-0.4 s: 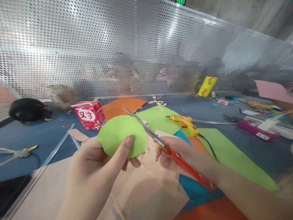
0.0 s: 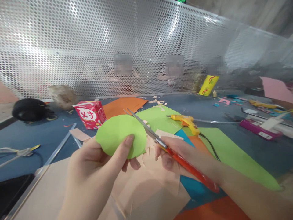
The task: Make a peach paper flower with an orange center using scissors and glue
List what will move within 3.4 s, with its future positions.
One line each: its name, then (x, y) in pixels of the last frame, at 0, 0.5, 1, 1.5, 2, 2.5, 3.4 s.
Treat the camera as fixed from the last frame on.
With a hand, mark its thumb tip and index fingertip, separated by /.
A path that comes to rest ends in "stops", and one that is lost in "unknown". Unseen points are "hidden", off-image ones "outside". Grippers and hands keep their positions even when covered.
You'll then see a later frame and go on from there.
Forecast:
green paper circle: (121, 136) (122, 136) (121, 135) (122, 133) (120, 129) (124, 131) (121, 128)
left hand: (133, 138)/(132, 151) (134, 137)/(132, 149) (133, 136)/(130, 152) (131, 134)/(129, 151) (125, 131)/(125, 140) (130, 132)/(128, 142) (123, 127)/(122, 141)
right hand: (155, 161)/(159, 159) (159, 147)/(163, 158) (159, 148)/(164, 159) (154, 158)/(161, 158) (155, 152)/(163, 158) stops

